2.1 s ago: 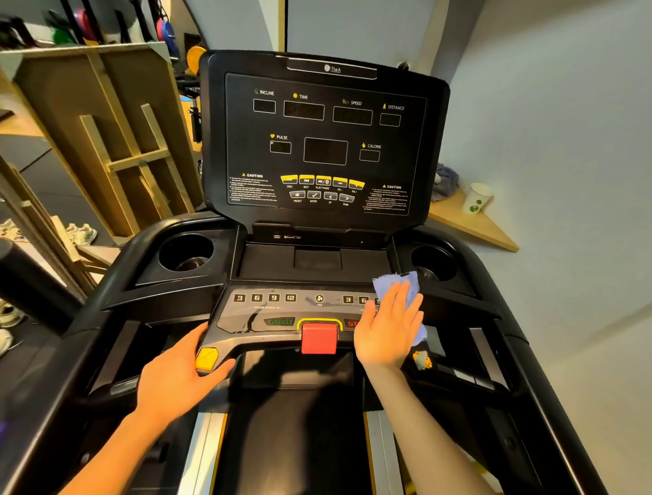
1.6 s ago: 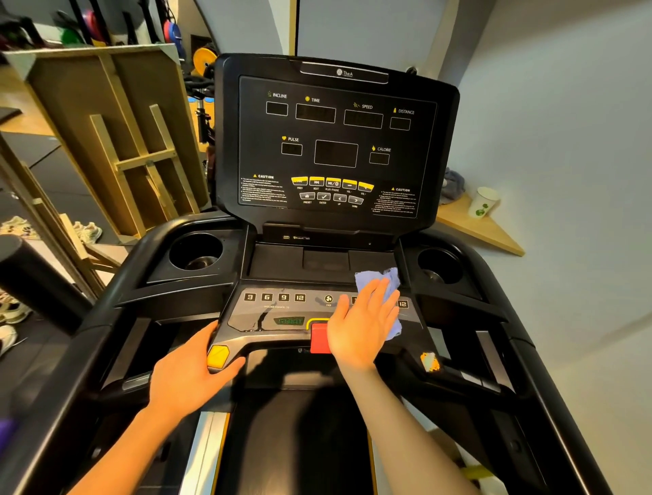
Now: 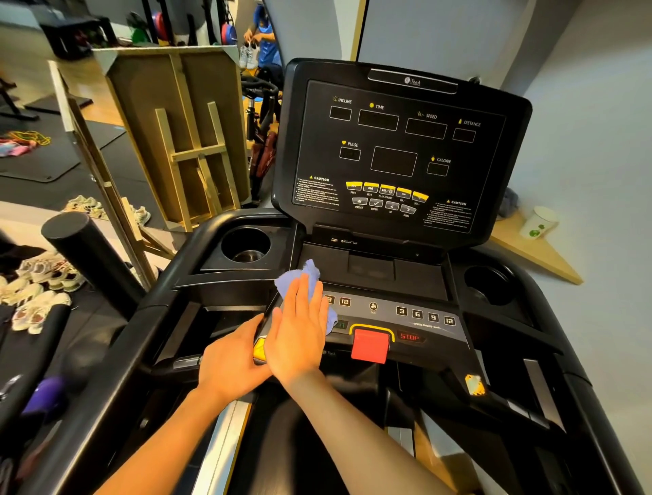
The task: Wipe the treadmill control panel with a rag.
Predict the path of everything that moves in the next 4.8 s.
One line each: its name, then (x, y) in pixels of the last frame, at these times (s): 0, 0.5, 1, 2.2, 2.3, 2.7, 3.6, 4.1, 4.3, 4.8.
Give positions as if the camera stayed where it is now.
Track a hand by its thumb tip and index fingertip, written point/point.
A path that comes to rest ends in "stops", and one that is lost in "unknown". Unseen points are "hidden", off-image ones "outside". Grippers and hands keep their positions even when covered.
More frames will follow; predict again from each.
blue rag: (304, 290) (282, 303) (273, 325) (402, 345) (412, 348) (442, 356) (435, 321) (432, 298) (441, 299) (383, 289)
left hand: (286, 353)/(266, 315) (284, 349)/(268, 335) (282, 350)/(272, 341) (285, 353)/(263, 311) stops
right hand: (276, 310)/(296, 286) (268, 334)/(271, 299) (292, 352)/(262, 329) (427, 381)/(391, 347) (438, 379)/(401, 347) (467, 406)/(432, 360) (455, 356)/(435, 318) (451, 333)/(432, 293) (444, 332)/(433, 289) (368, 320)/(376, 276)

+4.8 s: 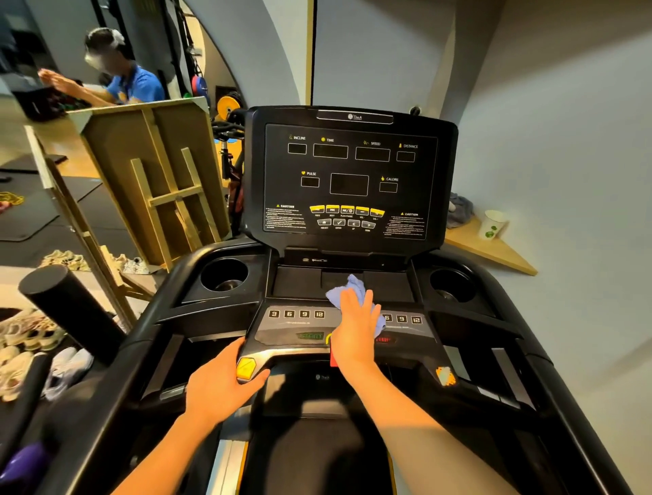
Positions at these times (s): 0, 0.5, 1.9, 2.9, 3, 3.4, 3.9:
blue rag: (354, 299) (271, 318) (380, 353) (433, 368) (438, 369) (370, 280) (328, 317)
right hand: (343, 330)/(345, 288) (273, 349)/(262, 315) (403, 376)/(368, 356) unknown

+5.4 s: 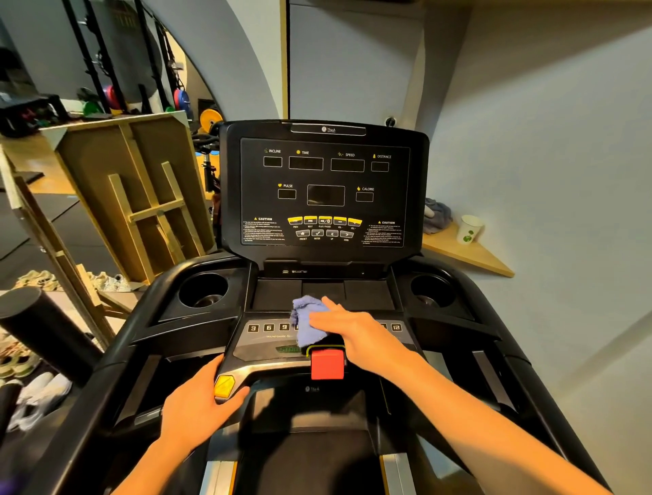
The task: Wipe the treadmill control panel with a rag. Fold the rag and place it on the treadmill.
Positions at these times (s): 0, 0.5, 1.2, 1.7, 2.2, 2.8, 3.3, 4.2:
blue rag: (310, 319) (321, 333) (330, 334) (330, 323) (328, 289) stops
left hand: (247, 383)/(220, 349) (239, 351)/(219, 328) (311, 312)/(301, 314) (299, 305)/(288, 306) (297, 266)/(298, 264) (302, 272)/(294, 278) (308, 281)/(309, 275) (312, 304)/(312, 282)
right hand: (340, 336)/(310, 321) (343, 323)/(329, 307) (351, 325)/(353, 323) (353, 306)/(355, 306) (351, 265)/(350, 262) (345, 269)/(353, 268) (344, 278)/(340, 279) (337, 304)/(336, 296)

